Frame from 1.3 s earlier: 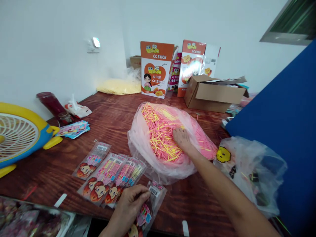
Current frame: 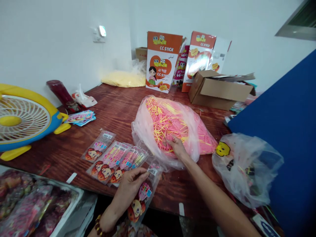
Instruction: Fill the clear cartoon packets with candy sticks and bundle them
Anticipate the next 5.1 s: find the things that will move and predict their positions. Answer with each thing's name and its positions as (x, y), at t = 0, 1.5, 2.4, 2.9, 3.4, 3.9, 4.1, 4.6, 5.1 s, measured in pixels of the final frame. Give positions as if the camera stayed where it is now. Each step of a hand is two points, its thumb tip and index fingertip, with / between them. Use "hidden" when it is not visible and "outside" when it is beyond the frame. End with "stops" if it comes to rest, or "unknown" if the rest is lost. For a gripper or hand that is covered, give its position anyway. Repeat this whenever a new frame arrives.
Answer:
clear cartoon packet: (144, 194) (143, 190) (145, 179) (145, 175) (144, 158) (142, 158) (141, 159) (139, 160) (136, 164)
bunch of pink candy sticks: (168, 141) (168, 144) (164, 141) (155, 146) (147, 149) (142, 153) (142, 152) (141, 153) (137, 158)
left hand: (148, 174)/(148, 181) (147, 172)/(147, 175) (149, 161)/(150, 166) (147, 158)/(149, 160) (144, 152)/(146, 151) (142, 150)/(143, 146) (146, 154)/(145, 154) (145, 157)/(145, 153) (141, 163)/(142, 159)
right hand: (166, 139)/(166, 138) (166, 144)/(166, 143) (164, 138)/(164, 136) (152, 149)/(148, 142) (152, 149)/(153, 149) (150, 142)/(151, 144) (149, 143)/(151, 145) (144, 148)/(148, 149) (142, 148)/(146, 153)

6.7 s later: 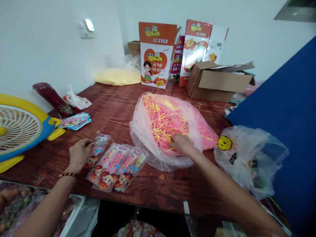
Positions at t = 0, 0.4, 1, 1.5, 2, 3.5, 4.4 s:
clear cartoon packet: (97, 151) (95, 151) (90, 151) (90, 152) (84, 149) (149, 189) (153, 185)
bunch of pink and yellow candy sticks: hidden hidden hidden (170, 136) (172, 135) (169, 140) (180, 143)
left hand: (94, 142)/(94, 144) (91, 143)/(92, 144) (89, 142)/(89, 142) (90, 142)/(88, 142) (83, 139)/(80, 140) (153, 170)/(150, 174) (158, 165)/(156, 173)
right hand: (171, 142)/(173, 141) (169, 140)/(169, 140) (171, 137)/(172, 140) (168, 138)/(167, 139) (169, 135)/(169, 139) (167, 139)/(166, 140) (176, 142)/(174, 143)

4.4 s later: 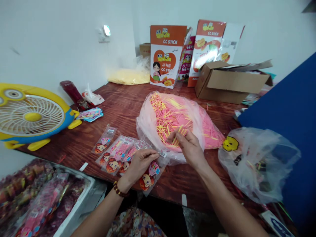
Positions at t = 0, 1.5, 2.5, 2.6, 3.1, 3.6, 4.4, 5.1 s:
clear cartoon packet: (153, 171) (158, 151) (155, 149) (156, 150) (151, 153) (118, 156) stops
clear cartoon packet: (104, 140) (104, 140) (104, 140) (104, 140) (104, 140) (102, 138) (96, 139) (136, 156)
bunch of pink and yellow candy sticks: (180, 135) (163, 143) (157, 139) (158, 141) (153, 145) hidden hidden hidden
left hand: (159, 155)/(157, 162) (159, 140)/(163, 141) (163, 144)/(160, 145) (163, 144)/(161, 145) (156, 150)/(155, 147) (102, 142)/(102, 140) (101, 130)/(102, 132) (146, 146)/(145, 149)
right hand: (176, 133)/(174, 135) (170, 139)/(170, 142) (164, 133)/(166, 133) (161, 136)/(164, 135) (156, 136)/(160, 137) (132, 141)/(132, 139) (182, 133)/(181, 133) (151, 141)/(152, 145)

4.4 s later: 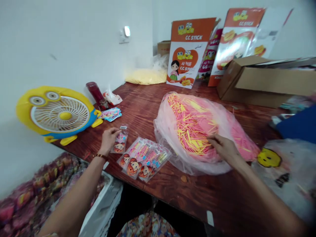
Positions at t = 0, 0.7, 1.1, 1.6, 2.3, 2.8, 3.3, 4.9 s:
clear cartoon packet: (120, 140) (170, 170) (180, 182) (188, 201) (185, 201) (187, 202) (190, 161) outside
left hand: (124, 131)/(124, 132) (174, 155)/(172, 158) (183, 167)/(177, 175) (190, 183)/(186, 193) (188, 183)/(187, 191) (189, 184)/(189, 192) (190, 146)/(190, 149) outside
right hand: (211, 141)/(208, 141) (179, 150)/(180, 154) (193, 165)/(197, 173) (205, 142)/(204, 144) (197, 141)/(197, 141) (203, 141)/(202, 142) (201, 138)/(201, 139) unknown

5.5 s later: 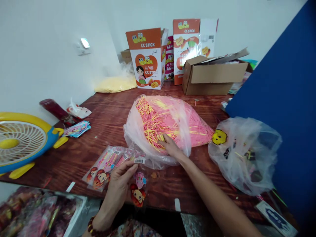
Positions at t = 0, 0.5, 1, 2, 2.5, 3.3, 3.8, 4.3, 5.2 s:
clear cartoon packet: (140, 182) (134, 185) (136, 185) (133, 180) (131, 177) (139, 161) (143, 156) (142, 160) (138, 160)
bunch of yellow candy sticks: (161, 138) (160, 139) (159, 133) (158, 134) (138, 140) (141, 142) (145, 146) (146, 153) (140, 153)
left hand: (139, 166)/(137, 165) (132, 170)/(133, 170) (134, 172)/(135, 170) (135, 166)/(137, 165) (134, 161)/(138, 163) (142, 149)/(145, 149) (144, 144)/(147, 143) (144, 148)/(148, 147) (143, 145)/(146, 145)
right hand: (159, 141)/(162, 141) (157, 142)/(158, 140) (158, 135)/(160, 137) (154, 132)/(155, 130) (137, 136)/(138, 134) (143, 135)/(139, 134) (154, 124)/(148, 122) (151, 122)/(142, 122) (146, 139)/(145, 143)

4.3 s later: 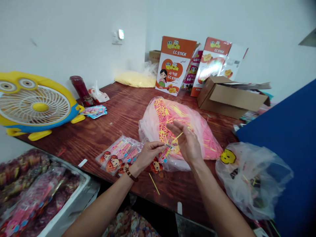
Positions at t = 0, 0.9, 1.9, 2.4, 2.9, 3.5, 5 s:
clear cartoon packet: (161, 157) (159, 156) (157, 148) (146, 145) (147, 163) (129, 157) (126, 155)
stack of filled cartoon packets: (119, 155) (119, 155) (119, 155) (119, 155) (119, 155) (123, 154) (126, 153)
bunch of yellow candy sticks: (165, 151) (162, 150) (158, 142) (146, 141) (149, 157) hidden hidden
left hand: (166, 147)/(167, 147) (166, 144)/(167, 144) (161, 149)/(160, 147) (148, 147)/(148, 146) (150, 161)/(150, 163) (121, 154)/(118, 148) (121, 160)/(119, 144)
right hand: (185, 126)/(174, 123) (172, 140)/(168, 143) (168, 139)/(168, 138) (159, 184)/(155, 185) (162, 143)/(160, 144) (135, 143)/(135, 140) (130, 157)/(134, 147)

